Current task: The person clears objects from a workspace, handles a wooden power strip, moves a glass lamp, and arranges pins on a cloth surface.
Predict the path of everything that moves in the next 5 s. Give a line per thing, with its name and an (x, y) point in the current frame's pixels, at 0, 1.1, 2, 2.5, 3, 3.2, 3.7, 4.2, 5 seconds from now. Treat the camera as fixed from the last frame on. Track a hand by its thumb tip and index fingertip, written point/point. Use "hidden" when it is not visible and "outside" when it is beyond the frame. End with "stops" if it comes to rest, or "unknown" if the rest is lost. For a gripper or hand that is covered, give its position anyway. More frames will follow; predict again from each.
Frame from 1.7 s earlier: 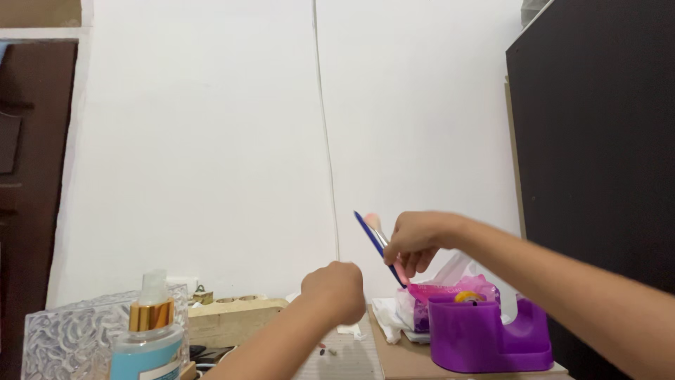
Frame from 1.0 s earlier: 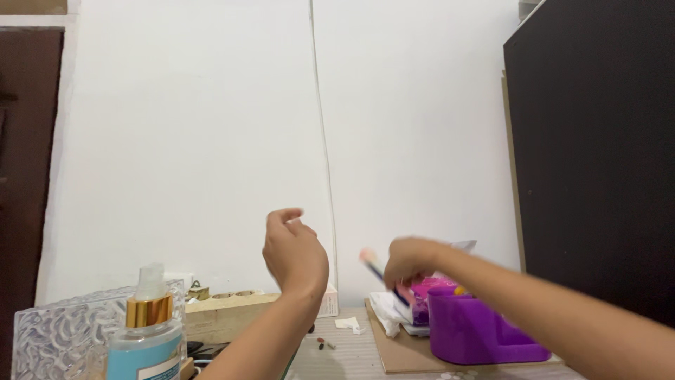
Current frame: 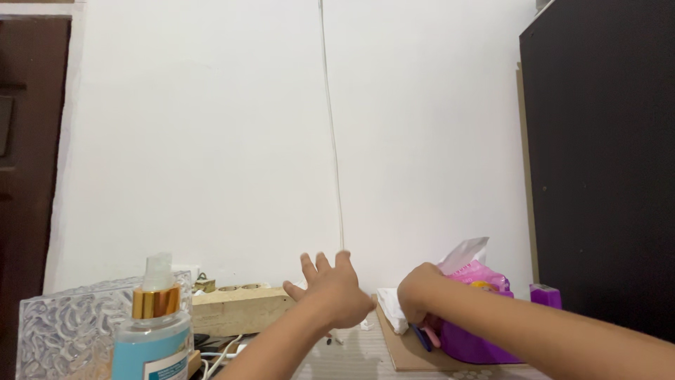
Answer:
white thread spool: hidden (412, 281) (384, 159) (435, 195) (425, 228) (420, 202) (420, 184) (398, 280) (434, 312)
left hand: (371, 309)/(341, 258) (386, 303)/(370, 243) (425, 217)/(399, 215) (400, 189)/(409, 204) (392, 157)/(402, 164) (383, 172)/(388, 178) (404, 242)/(396, 247) (384, 249)/(383, 252) (408, 336)/(424, 334)
right hand: (429, 319)/(436, 325) (403, 272)/(409, 256) (379, 141)/(370, 151) (422, 204)/(410, 208) (403, 243)/(383, 245) (395, 215)/(396, 223) (417, 197)/(424, 199) (396, 284)/(396, 291) (427, 304)/(430, 295)

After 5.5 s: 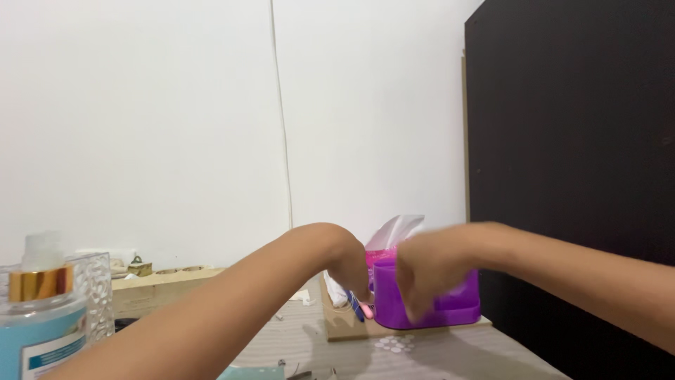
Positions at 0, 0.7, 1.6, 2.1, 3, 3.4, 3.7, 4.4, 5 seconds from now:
maroon cloth: hidden outside (310, 243) (347, 219) (415, 310) (447, 308) (467, 362) (453, 365) (441, 368)
light blue hair roller: (253, 374) (253, 374) (253, 374) (253, 374) hidden hidden hidden outside (436, 340)
left hand: (367, 310)/(355, 292) (411, 379)/(392, 362) (313, 191)/(299, 201) (304, 187)/(310, 191) (352, 285)/(379, 285) (394, 295)/(405, 275) (390, 351)/(411, 342) (255, 276)/(266, 279) (316, 312)/(322, 305)
right hand: (420, 319)/(414, 308) (463, 352)/(461, 344) (342, 257)/(341, 255) (362, 214)/(347, 205) (433, 290)/(424, 273) (461, 274)/(464, 294) (500, 328)/(487, 322) outside/(243, 379) (451, 352)/(414, 326)

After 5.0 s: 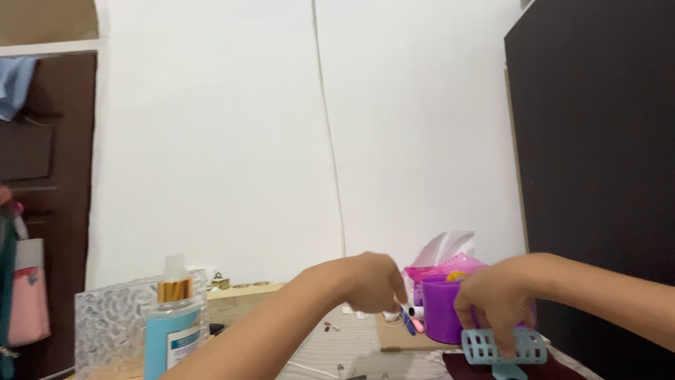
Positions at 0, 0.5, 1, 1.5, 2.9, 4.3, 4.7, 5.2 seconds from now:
beige power strip: (243, 302) (243, 302) (243, 302) (243, 302) (221, 291) (230, 206) (209, 152) (234, 186)
blue spray bottle with gold collar: (173, 329) (173, 329) (173, 329) (173, 329) (173, 329) (173, 329) (173, 329) (268, 231)
left hand: (388, 311)/(392, 306) (290, 360)/(302, 353) (287, 318)/(287, 318) (291, 300)/(294, 299) (261, 259)/(260, 257) (180, 265)/(145, 282) (226, 193)/(174, 210) (326, 185)/(304, 206)
right hand: (514, 353)/(479, 330) (338, 369)/(317, 364) (386, 292)/(386, 286) (358, 309)/(360, 302) (283, 280)/(288, 278) (260, 211)/(275, 190) (262, 159)/(275, 139) (311, 191)/(319, 172)

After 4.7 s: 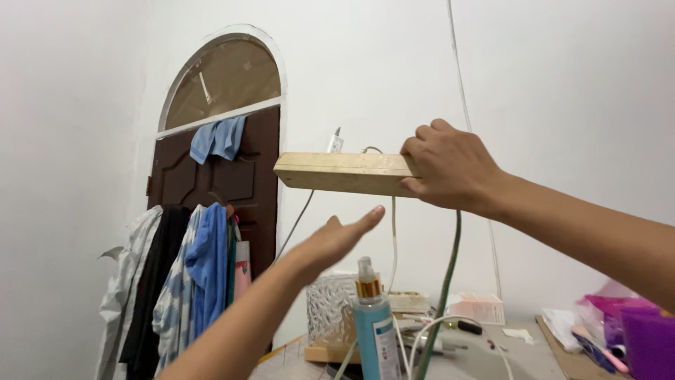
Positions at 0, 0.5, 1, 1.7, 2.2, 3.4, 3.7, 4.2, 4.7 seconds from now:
beige power strip: (353, 174) (388, 202) (416, 218) (410, 203) (409, 181) (304, 224) (298, 257) (278, 314) (298, 313)
blue spray bottle with gold collar: (376, 329) (418, 246) (565, 347) (587, 377) stops
left hand: (377, 212)/(333, 224) (481, 208)/(459, 226) (663, 346)/(629, 323) outside (460, 227)/(448, 190) (353, 167)/(332, 162) (348, 181)/(332, 191) (391, 239)/(333, 221) (407, 234)/(352, 267)
right hand: (406, 181)/(416, 162) (453, 209)/(460, 191) (479, 223)/(478, 193) (476, 209)/(475, 180) (460, 189)/(462, 162) (510, 368)/(496, 366) (394, 201)/(383, 213) (426, 164)/(400, 181) (513, 185)/(520, 170)

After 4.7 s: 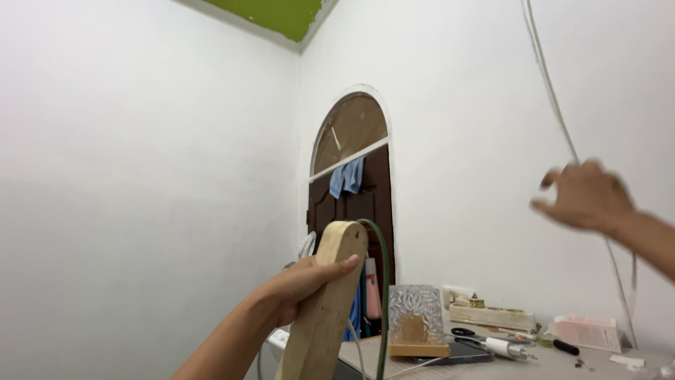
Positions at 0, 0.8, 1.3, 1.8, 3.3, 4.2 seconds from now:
beige power strip: (324, 304) (345, 236) (330, 231) (309, 364) (170, 377) outside
left hand: (355, 258)/(346, 277) (377, 172)/(349, 180) (357, 182)/(341, 180) (362, 344)/(352, 311) outside/(191, 345) outside
right hand: (533, 205)/(550, 188) outside outside (494, 199)/(481, 206) (158, 358)/(174, 379) outside

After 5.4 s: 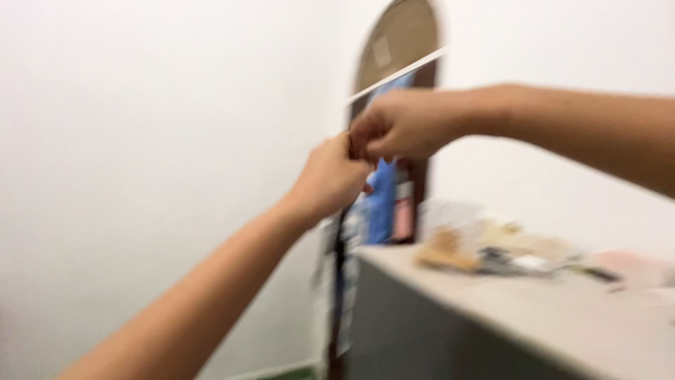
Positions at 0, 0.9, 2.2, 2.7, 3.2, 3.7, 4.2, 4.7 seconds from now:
textured glass lamp with wooden base: (448, 236) (352, 252) (376, 160) (372, 200) (555, 260) outside (543, 358) (570, 379)
left hand: (367, 163)/(372, 158) (360, 242)/(374, 216) (391, 157)/(381, 124) (385, 188)/(406, 163) (513, 198)/(567, 174) outside (548, 324)/(580, 296) outside/(674, 334)
right hand: (371, 155)/(362, 163) (374, 227)/(388, 214) (392, 238)/(404, 230) (566, 99)/(573, 134) unknown

